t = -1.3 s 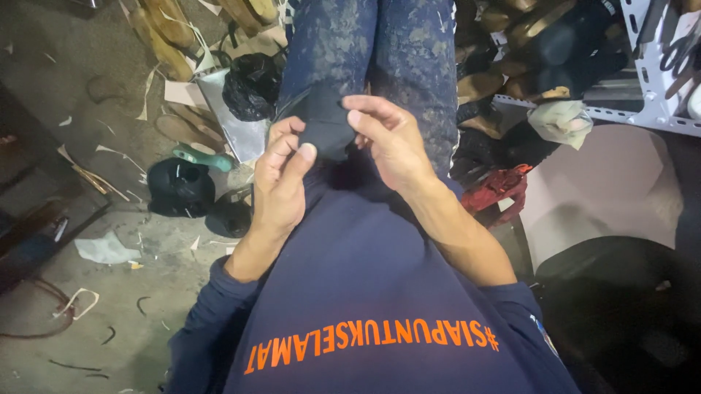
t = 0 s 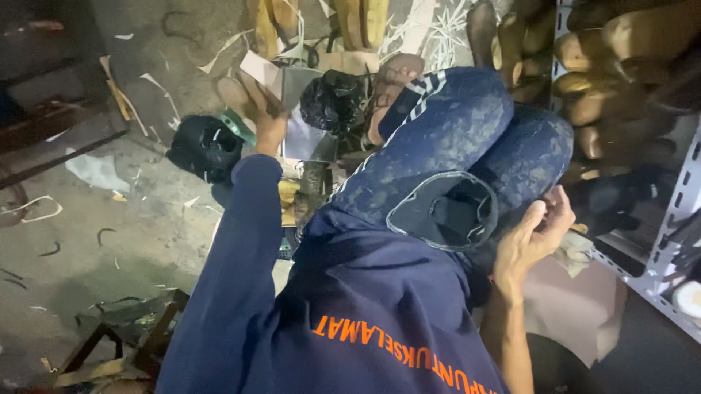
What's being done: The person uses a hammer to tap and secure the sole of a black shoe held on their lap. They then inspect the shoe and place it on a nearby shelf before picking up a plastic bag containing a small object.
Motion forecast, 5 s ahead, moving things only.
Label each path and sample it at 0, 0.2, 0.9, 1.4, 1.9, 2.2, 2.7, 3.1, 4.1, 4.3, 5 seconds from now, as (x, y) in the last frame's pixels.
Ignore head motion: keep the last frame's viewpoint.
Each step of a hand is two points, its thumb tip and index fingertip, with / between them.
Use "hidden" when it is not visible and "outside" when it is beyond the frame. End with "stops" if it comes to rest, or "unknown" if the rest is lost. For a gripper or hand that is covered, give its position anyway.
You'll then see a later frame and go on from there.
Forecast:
rectangular metal tin: (311, 116) (327, 114) (323, 53) (542, 234) (539, 248) (539, 248) (539, 248) (539, 248) (539, 248) (539, 248) (521, 210)
black plastic bag: (333, 101) (348, 102) (379, 43) (527, 209) (586, 214) (516, 148) (506, 153) (505, 154) (567, 280) (567, 280) (590, 258)
small pale yellow sheet piece: hidden hidden hidden hidden hidden (546, 266) (530, 258) (518, 229) (583, 283) (596, 294) (523, 282)
left hand: (286, 107)/(266, 90) (305, 114)/(293, 104) (297, 73)/(254, 51) (537, 210)/(593, 126) (524, 241)/(526, 217) (493, 184)/(520, 161) (490, 168)/(523, 151) (492, 172)/(534, 166) outside/(642, 360) (518, 365)/(632, 326) (607, 222)/(678, 233)
right hand: (545, 205)/(561, 190) (548, 201)/(567, 186) (549, 210)/(550, 209) (569, 262)/(555, 266) outside/(667, 294) (574, 274)/(566, 275) (559, 279)/(536, 274) (556, 234)/(548, 235) (533, 302)/(529, 301) (601, 318)/(594, 309) (512, 295)/(523, 302)

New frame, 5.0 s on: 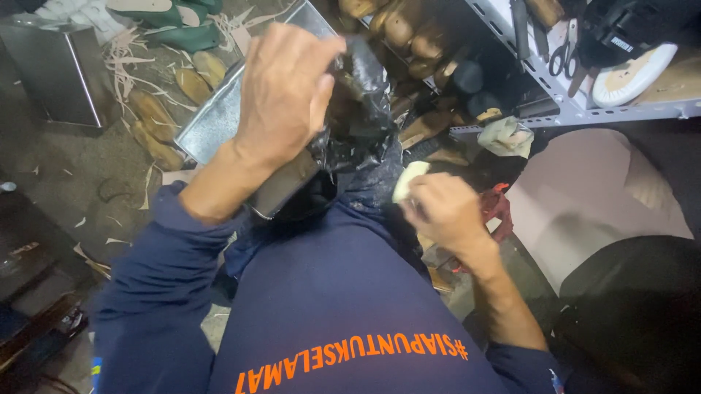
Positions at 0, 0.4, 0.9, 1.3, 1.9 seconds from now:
rectangular metal tin: (268, 115) (267, 100) (273, 100) (269, 114) (216, 98)
black plastic bag: (353, 109) (369, 130) (208, 118) (253, 99) (278, 63)
small pale yellow sheet piece: (410, 180) (373, 196) (366, 197) stops
left hand: (332, 74)/(337, 37) (363, 145)/(365, 94) (201, 120)/(164, 82) (253, 142)/(189, 133) (312, 157)/(298, 106)
right hand: (401, 195)/(412, 194) (361, 208)/(368, 204) (360, 148)/(360, 114) (335, 157)/(331, 164) (317, 46)/(310, 48)

